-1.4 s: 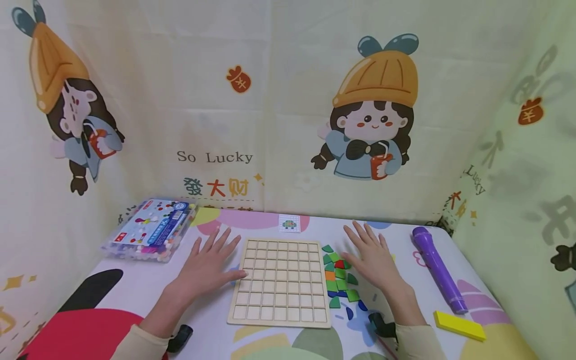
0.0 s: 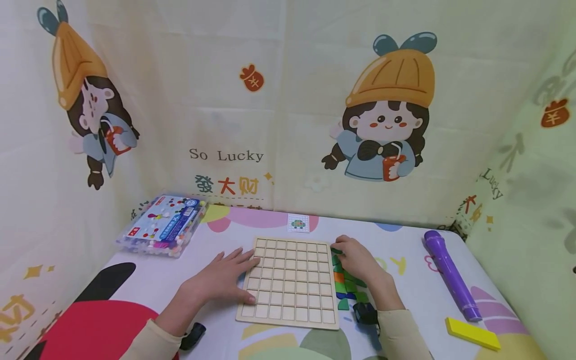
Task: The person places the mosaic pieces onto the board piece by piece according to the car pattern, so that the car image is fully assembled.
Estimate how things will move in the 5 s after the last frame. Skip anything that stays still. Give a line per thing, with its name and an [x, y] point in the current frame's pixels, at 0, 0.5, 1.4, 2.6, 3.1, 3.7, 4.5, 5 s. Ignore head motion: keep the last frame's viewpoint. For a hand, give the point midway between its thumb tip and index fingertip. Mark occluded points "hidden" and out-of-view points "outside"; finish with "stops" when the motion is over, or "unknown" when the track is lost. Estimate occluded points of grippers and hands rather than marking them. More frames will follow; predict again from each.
dark green quarter-circle tile: [337, 251] [337, 251] [339, 252] [294, 258] [280, 261] stops
right hand: [335, 253] [337, 254] [340, 254] [295, 257] [283, 260] [279, 266] [308, 258] [331, 253]

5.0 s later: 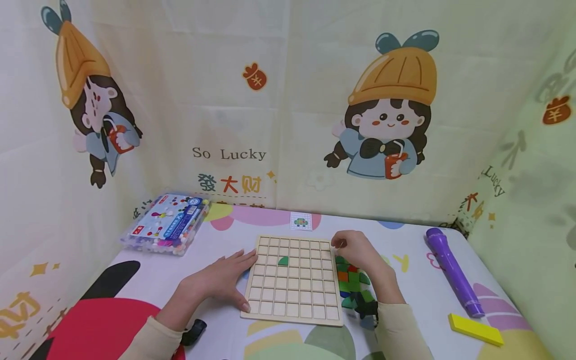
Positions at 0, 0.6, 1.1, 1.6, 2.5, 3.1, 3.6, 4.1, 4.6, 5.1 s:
light green square tile: hidden [348, 261] [348, 260] [347, 260] [323, 252] [298, 258] stops
right hand: [334, 251] [348, 260] [348, 262] [349, 261] [323, 252] [298, 257] [293, 260] [302, 258] [322, 253] [340, 257]

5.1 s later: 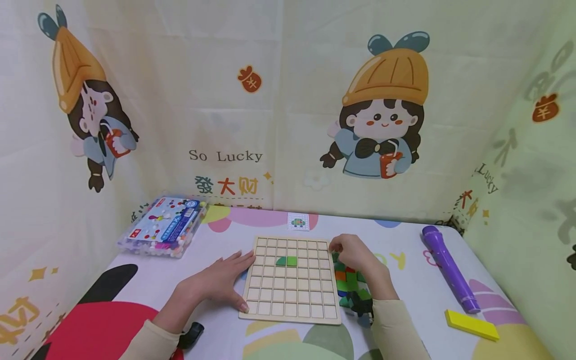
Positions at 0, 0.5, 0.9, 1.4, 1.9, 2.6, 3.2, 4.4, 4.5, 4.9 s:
dark green quarter-circle tile: [336, 257] [336, 258] [338, 257] [331, 252] [308, 255] [301, 261] stops
right hand: [337, 256] [338, 258] [340, 260] [335, 253] [310, 256] [301, 262] [323, 255] [342, 271] stops

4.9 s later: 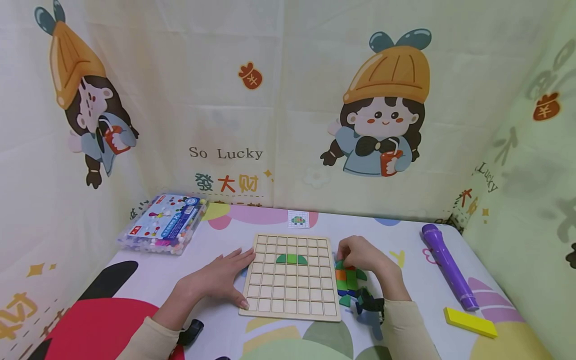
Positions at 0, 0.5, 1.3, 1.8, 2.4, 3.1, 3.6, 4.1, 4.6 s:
dark green quarter-circle tile: [339, 264] [318, 258] [272, 267] stops
right hand: [344, 265] [323, 258] [274, 266] [268, 270] [288, 265] [340, 268] [353, 275] stops

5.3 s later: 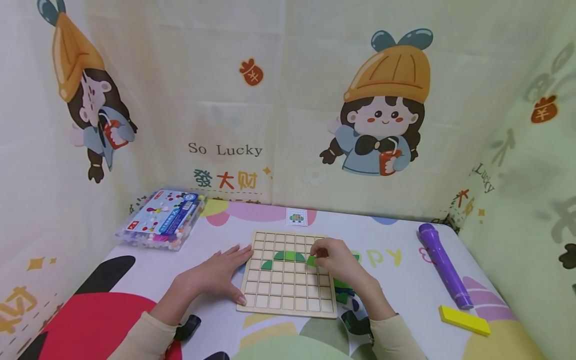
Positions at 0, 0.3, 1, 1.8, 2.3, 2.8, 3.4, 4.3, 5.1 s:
light green square tile: [311, 261] [296, 260] [279, 265] stops
right hand: [313, 263] [298, 262] [279, 265] [276, 271] [277, 272] [277, 271] [276, 272] [289, 263] [334, 266]

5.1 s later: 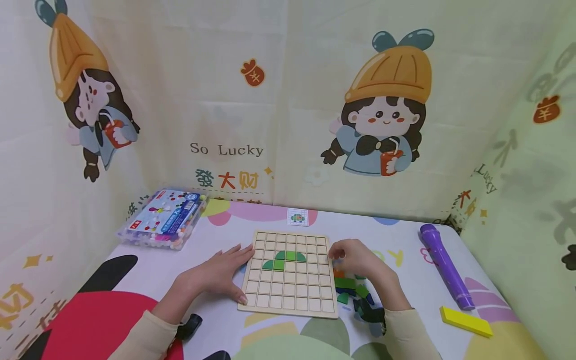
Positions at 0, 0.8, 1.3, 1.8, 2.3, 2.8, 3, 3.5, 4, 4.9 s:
orange square tile: [338, 274] [337, 273] [337, 272] [338, 273] [338, 267] [318, 255] [311, 253] [294, 260] [290, 265] [290, 266]
right hand: [335, 267] [337, 274] [338, 273] [338, 274] [340, 268] [318, 255] [311, 254] [295, 259] [290, 264] [295, 264]

